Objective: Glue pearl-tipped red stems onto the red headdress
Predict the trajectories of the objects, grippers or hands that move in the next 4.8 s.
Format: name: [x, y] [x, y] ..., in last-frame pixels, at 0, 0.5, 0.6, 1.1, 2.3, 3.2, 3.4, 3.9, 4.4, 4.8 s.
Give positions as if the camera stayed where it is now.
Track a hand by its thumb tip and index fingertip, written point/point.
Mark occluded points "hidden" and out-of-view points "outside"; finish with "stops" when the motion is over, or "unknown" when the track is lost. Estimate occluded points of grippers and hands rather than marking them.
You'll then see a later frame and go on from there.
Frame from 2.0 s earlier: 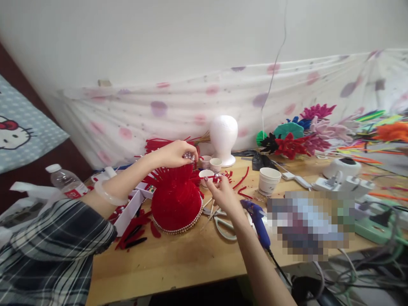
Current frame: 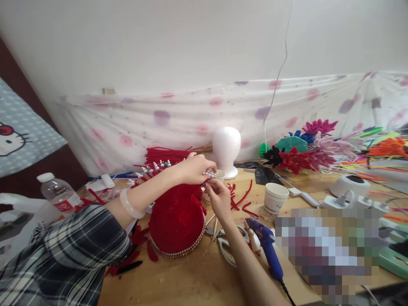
red pearl-trimmed headdress: [177, 214] [176, 213] [176, 213] [177, 206] [172, 204] stops
left hand: [209, 176]/[213, 177] [210, 176]/[211, 179] [208, 176]/[210, 176] [188, 218]/[191, 203] [194, 217]/[190, 203] stops
right hand: [204, 184]/[204, 184] [202, 184]/[201, 184] [203, 182]/[201, 183] [202, 184]/[203, 189] [200, 187]/[201, 190] stops

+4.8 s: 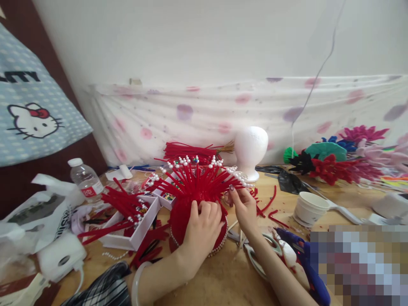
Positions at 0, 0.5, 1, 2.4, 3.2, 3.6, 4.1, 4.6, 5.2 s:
red pearl-trimmed headdress: [198, 202] [195, 201] [203, 202] [205, 204] [202, 203] [203, 203] [202, 202] [200, 200] [195, 213]
left hand: [221, 220]/[216, 203] [217, 217]/[215, 203] [215, 216]/[215, 201] [211, 216]/[212, 199] [208, 217]/[212, 201] [211, 219]/[212, 202] [212, 222]/[211, 204] [214, 221]/[214, 202] [168, 242]/[171, 226]
right hand: [231, 188]/[230, 194] [229, 187]/[228, 196] [228, 188]/[225, 191] [238, 194]/[233, 193] [231, 195]/[225, 204] [231, 195]/[225, 210] [228, 196]/[224, 211] [229, 194]/[219, 204] [222, 218]/[224, 214]

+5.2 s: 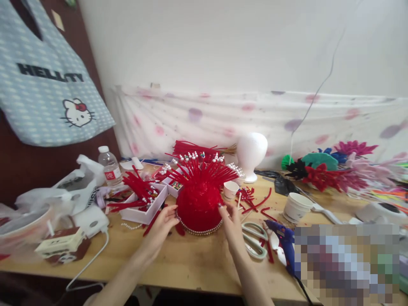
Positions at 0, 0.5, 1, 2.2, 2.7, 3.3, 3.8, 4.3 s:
red pearl-trimmed headdress: [200, 199] [201, 197] [205, 190] [212, 210] [210, 195] [207, 181] [208, 185] [209, 184]
left hand: [177, 217]/[179, 207] [177, 205]/[177, 207] [187, 208]/[187, 195] [179, 208]/[185, 199] [186, 199]/[191, 191] [186, 185]/[191, 180] [188, 188]/[195, 184] [190, 188]/[195, 184]
right hand: [221, 204]/[223, 202] [212, 201]/[221, 196] [226, 195]/[224, 191] unknown

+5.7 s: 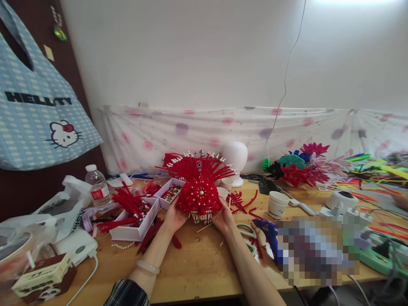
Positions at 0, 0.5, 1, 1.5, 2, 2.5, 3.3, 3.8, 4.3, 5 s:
red pearl-trimmed headdress: [199, 192] [200, 192] [199, 193] [200, 193] [199, 193] [199, 204] [199, 205] [197, 200] [198, 217] [199, 216]
left hand: [181, 198]/[186, 195] [181, 198]/[186, 195] [181, 198]/[186, 196] [181, 199]/[185, 197] [181, 200]/[185, 198] [177, 205]/[178, 197] [195, 190]/[194, 182] [197, 185]/[195, 175] unknown
right hand: [215, 197]/[213, 194] [215, 197]/[213, 194] [215, 198]/[213, 195] [214, 199]/[213, 196] [213, 200]/[212, 197] [213, 207]/[213, 207] [208, 187]/[208, 183] [206, 178]/[206, 174] [208, 199]/[207, 190] [214, 193]/[213, 189]

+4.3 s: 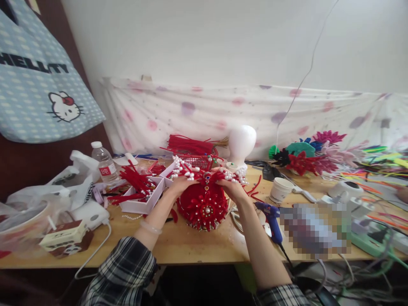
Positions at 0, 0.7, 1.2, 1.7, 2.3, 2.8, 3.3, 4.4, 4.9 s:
right hand: [214, 181]/[213, 173] [221, 176]/[220, 172] [226, 181]/[227, 177] unknown

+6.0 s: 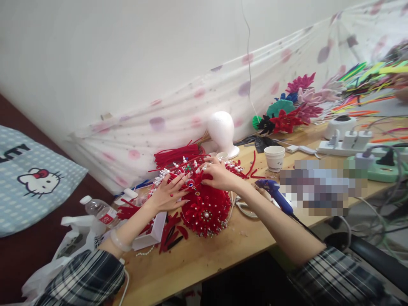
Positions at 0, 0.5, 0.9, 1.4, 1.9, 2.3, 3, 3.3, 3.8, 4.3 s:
left hand: [185, 198]/[188, 193] [188, 192]/[190, 185] [186, 190]/[195, 181] [185, 192]/[187, 182] stops
right hand: [202, 181]/[200, 181] [200, 172]/[193, 157] [200, 171]/[192, 157] [197, 171]/[191, 159] [200, 173]/[192, 162] [200, 175]/[194, 164] [201, 176]/[195, 170] [202, 175]/[196, 170] [198, 174]/[198, 172] [197, 174]/[201, 173]

